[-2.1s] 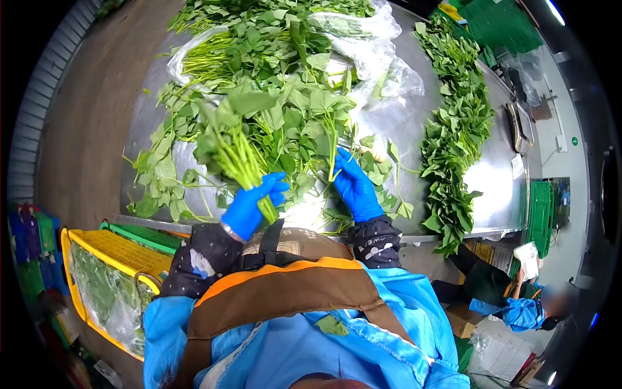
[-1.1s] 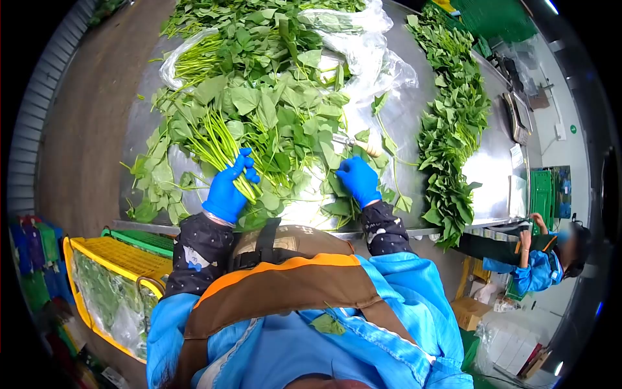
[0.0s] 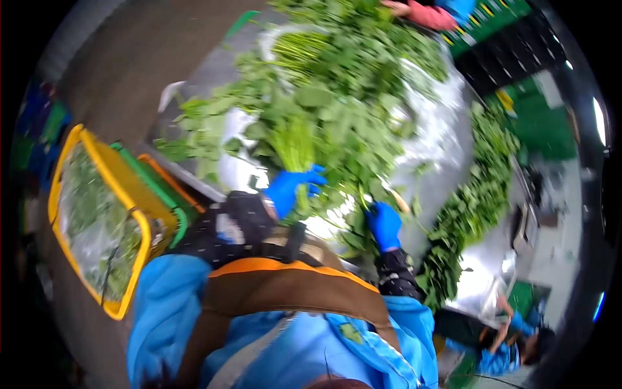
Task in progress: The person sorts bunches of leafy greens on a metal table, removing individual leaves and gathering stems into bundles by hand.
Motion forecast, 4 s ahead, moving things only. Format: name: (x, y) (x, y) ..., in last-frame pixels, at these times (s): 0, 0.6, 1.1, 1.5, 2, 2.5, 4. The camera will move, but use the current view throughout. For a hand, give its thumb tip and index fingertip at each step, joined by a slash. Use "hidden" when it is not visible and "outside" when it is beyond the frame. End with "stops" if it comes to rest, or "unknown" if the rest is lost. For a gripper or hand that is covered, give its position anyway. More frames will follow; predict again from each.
large bunch of leafy green stems: (294, 136) (313, 144) (317, 143) (309, 136) (312, 144) (293, 127) (294, 124)
left hand: (316, 174)/(323, 170) (333, 182)/(337, 179) (326, 184)/(328, 183) (329, 177)/(327, 172) (332, 179)/(335, 176) (306, 158)/(309, 153) (314, 163)/(317, 163)
right hand: (368, 212)/(374, 210) (350, 212)/(354, 202) (322, 222)/(330, 225) (345, 193)/(349, 188) (355, 180)/(346, 173) (370, 226)/(371, 215) (385, 156)/(381, 165)

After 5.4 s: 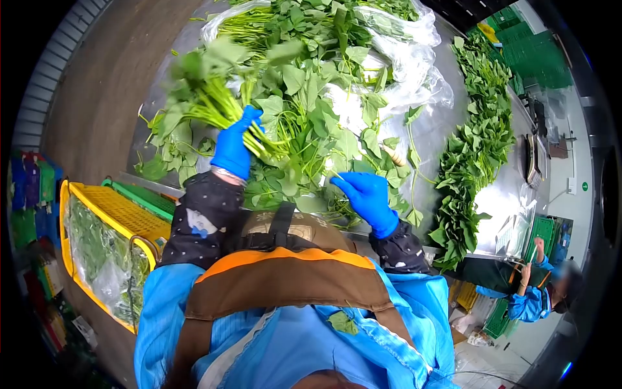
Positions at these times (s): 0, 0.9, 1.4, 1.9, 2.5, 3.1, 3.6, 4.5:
large bunch of leafy green stems: (216, 100) (243, 115) (224, 110) (226, 115) (211, 155) (209, 105) (281, 120) (254, 119)
left hand: (247, 112)/(258, 113) (270, 143)/(281, 138) (258, 133)/(268, 128) (258, 134)/(267, 128) (241, 194)/(251, 191) (248, 136)/(257, 126) (300, 155)/(311, 149) (272, 148)/(288, 140)
right hand: (336, 182)/(336, 178) (294, 165)/(284, 154) (300, 167)/(293, 166) (287, 177)/(286, 169) (305, 126)/(319, 120) (354, 99)/(342, 102) (312, 133)/(306, 134) (280, 167)/(278, 165)

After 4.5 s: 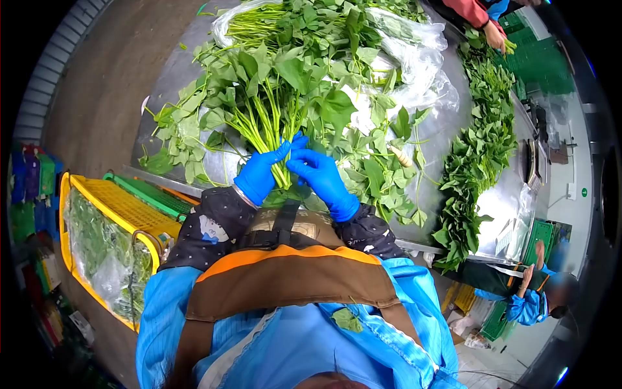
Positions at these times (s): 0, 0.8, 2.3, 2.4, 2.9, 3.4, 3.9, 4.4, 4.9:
large bunch of leafy green stems: (267, 115) (239, 111) (279, 70) (279, 70) (300, 97) (312, 109) (295, 92) (296, 98) (295, 100)
left hand: (286, 144)/(300, 137) (264, 133)/(274, 126) (323, 106)/(323, 98) (322, 105)/(322, 97) (335, 140)/(332, 131) (345, 156)/(344, 145) (333, 132)/(329, 121) (329, 136)/(328, 125) (328, 136)/(330, 128)
right hand: (293, 163)/(291, 162) (324, 159)/(330, 157) (330, 152)/(339, 155) (342, 154)/(350, 154) (370, 167)/(373, 163) (343, 166)/(348, 161) (378, 161)/(377, 153) (324, 185)/(323, 182) (322, 183)/(329, 159)

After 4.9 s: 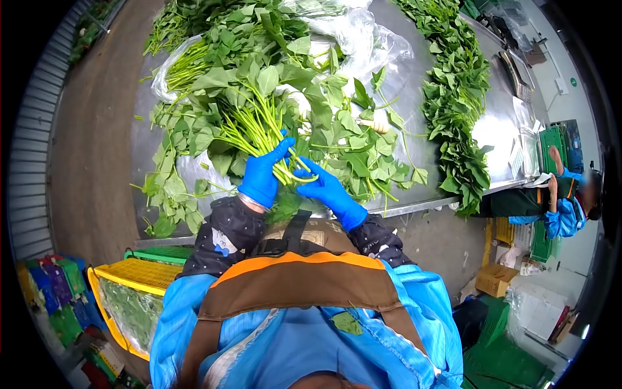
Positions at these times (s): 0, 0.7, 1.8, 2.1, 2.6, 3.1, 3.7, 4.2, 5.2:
large bunch of leafy green stems: (251, 122) (240, 116) (381, 126) (461, 103) (490, 125) (467, 118) hidden hidden hidden
small bunch of leafy green stems: hidden hidden hidden hidden hidden hidden hidden (245, 137) (233, 155)
left hand: (285, 144)/(285, 135) (271, 144)/(271, 139) (382, 208)/(379, 191) (458, 185)/(455, 163) (404, 170)/(403, 170) (403, 174)/(401, 178) (283, 173)/(277, 159) (256, 201)/(247, 179) (253, 182)/(251, 160)
right hand: (300, 189)/(300, 162) (338, 169)/(345, 149) (384, 174)/(383, 162) (481, 161)/(476, 145) (510, 140)/(511, 132) (500, 136)/(500, 127) (296, 159)/(286, 156) (272, 156)/(278, 152) (267, 186)/(264, 186)

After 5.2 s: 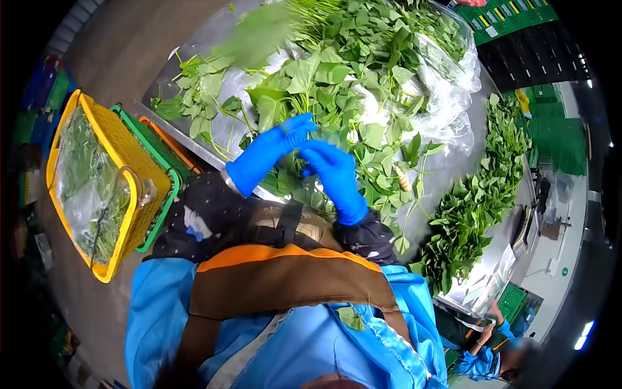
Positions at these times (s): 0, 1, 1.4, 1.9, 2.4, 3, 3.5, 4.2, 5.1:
small bunch of leafy green stems: (304, 102) (288, 96) (258, 76) (215, 82) (230, 126) (257, 103) (245, 97) (245, 98) (231, 135)
left hand: (304, 137)/(312, 120) (316, 122)/(320, 125) (276, 102)/(290, 104) (243, 89)/(257, 90) (243, 165)/(259, 165) (279, 136)/(288, 140) (269, 128)/(279, 125) (264, 122)/(279, 123) (242, 179)/(246, 185)
right hand: (308, 150)/(303, 148) (309, 158)/(314, 152) (366, 150)/(360, 131) (309, 191)/(306, 185) (309, 155)/(317, 157) (308, 163)/(312, 160) (293, 177)/(288, 178) (310, 161)/(310, 135) (308, 155)/(318, 156)

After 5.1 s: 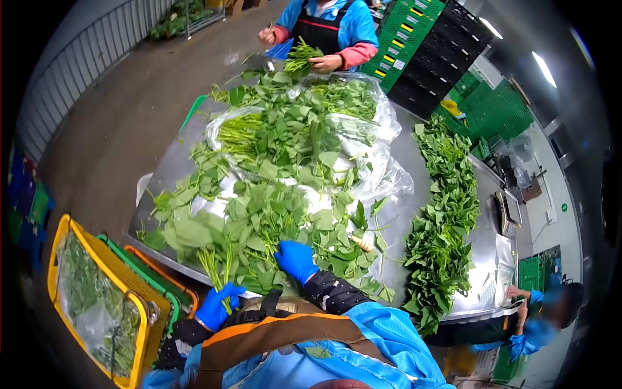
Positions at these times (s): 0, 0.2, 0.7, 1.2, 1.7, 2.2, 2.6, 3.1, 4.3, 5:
small bunch of leafy green stems: (212, 255) (219, 256) (232, 215) (241, 226) (245, 228) (230, 227) (242, 230) (217, 226) (238, 236) (244, 237)
left hand: (230, 286)/(234, 290) (232, 288)/(240, 284) (265, 242)/(271, 237) (271, 255)/(275, 257) (267, 256)/(272, 259) (251, 253)/(256, 254) (264, 260)/(269, 263) (237, 251)/(243, 248) (237, 262)/(240, 269) (251, 268)/(258, 273)
right hand: (275, 254)/(283, 252) (276, 250)/(283, 247) (300, 247)/(301, 238) (280, 267)/(282, 263) (303, 250)/(291, 254) (285, 283)/(284, 288) (269, 253)/(268, 258) (337, 230)/(324, 215) (254, 251)/(257, 245) (265, 247)/(267, 244)

